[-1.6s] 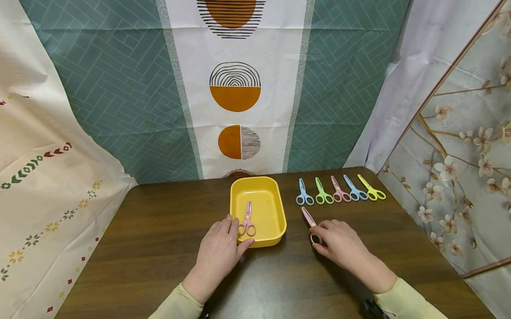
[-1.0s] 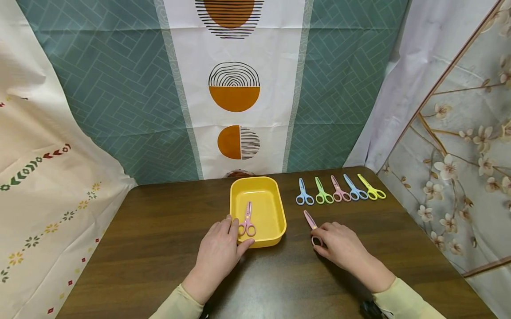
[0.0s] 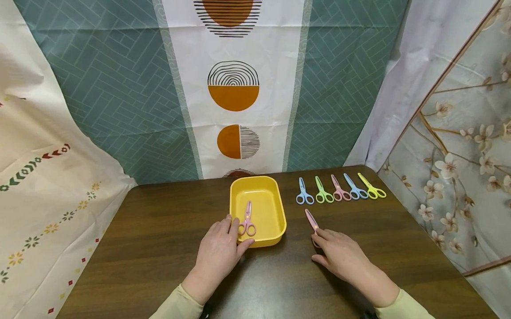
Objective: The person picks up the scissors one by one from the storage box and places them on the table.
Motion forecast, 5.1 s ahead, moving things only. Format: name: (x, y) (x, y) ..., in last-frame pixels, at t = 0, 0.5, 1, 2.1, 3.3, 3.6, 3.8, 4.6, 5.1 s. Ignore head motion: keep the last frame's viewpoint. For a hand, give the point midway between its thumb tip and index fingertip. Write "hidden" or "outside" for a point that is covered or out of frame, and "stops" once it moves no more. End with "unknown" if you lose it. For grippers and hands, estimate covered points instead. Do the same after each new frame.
pink scissors: (316, 227) (323, 227) (338, 226) (377, 225) (391, 220) (391, 219) stops
right hand: (311, 248) (317, 247) (331, 246) (367, 244) (383, 239) (384, 239) (384, 239) (385, 238) (378, 228)

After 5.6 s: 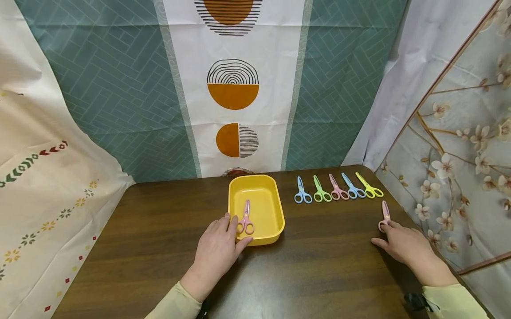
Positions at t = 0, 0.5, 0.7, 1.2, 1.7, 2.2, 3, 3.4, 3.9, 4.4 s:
right hand: (376, 237) (374, 232) (376, 232) (378, 234) (378, 234) (377, 233) (317, 214) (289, 210) (265, 214) (252, 215)

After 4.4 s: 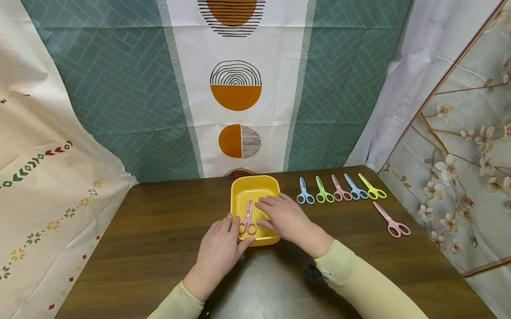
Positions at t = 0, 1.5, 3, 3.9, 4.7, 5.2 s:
right hand: (254, 215) (239, 232) (256, 225) stops

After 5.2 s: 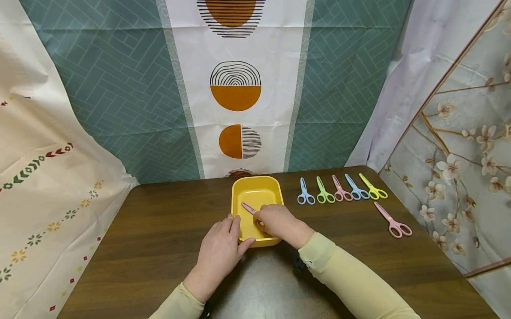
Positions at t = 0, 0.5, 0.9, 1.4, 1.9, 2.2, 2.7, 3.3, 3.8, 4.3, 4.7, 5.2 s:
pink scissors: (257, 214) (257, 215) (258, 215) (258, 214) (257, 215) (258, 213) (263, 209) (276, 205) (298, 203) (313, 208) (320, 221) (322, 225)
right hand: (256, 226) (256, 227) (257, 226) (257, 228) (256, 227) (257, 225) (261, 221) (274, 219) (295, 219) (309, 225) (316, 234) (320, 239)

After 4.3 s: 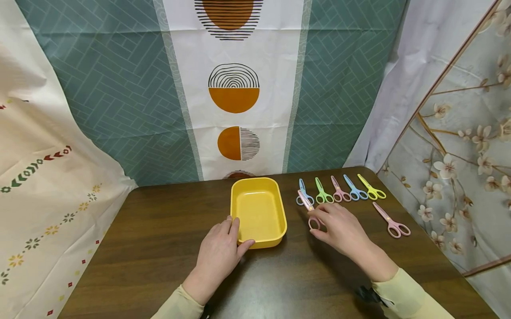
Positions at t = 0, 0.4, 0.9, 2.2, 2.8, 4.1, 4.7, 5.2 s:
pink scissors: (311, 209) (319, 221) (321, 226) (322, 227) (323, 227) (325, 227) (332, 225) (342, 224)
right hand: (308, 226) (315, 235) (319, 239) (318, 240) (318, 246) (319, 247) (325, 244) (334, 241)

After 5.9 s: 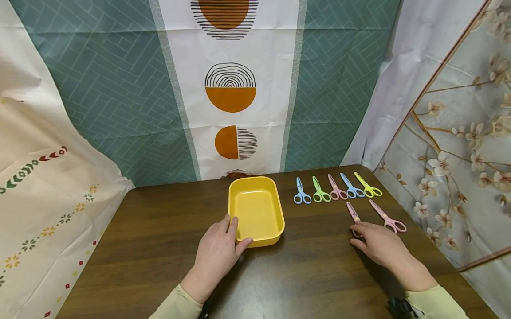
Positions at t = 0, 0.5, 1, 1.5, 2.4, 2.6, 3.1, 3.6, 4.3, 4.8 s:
pink scissors: (357, 221) (366, 219) (369, 218) stops
right hand: (349, 235) (357, 233) (361, 231) (362, 232) (380, 229) (380, 229) (379, 231) (378, 228) (337, 216) unknown

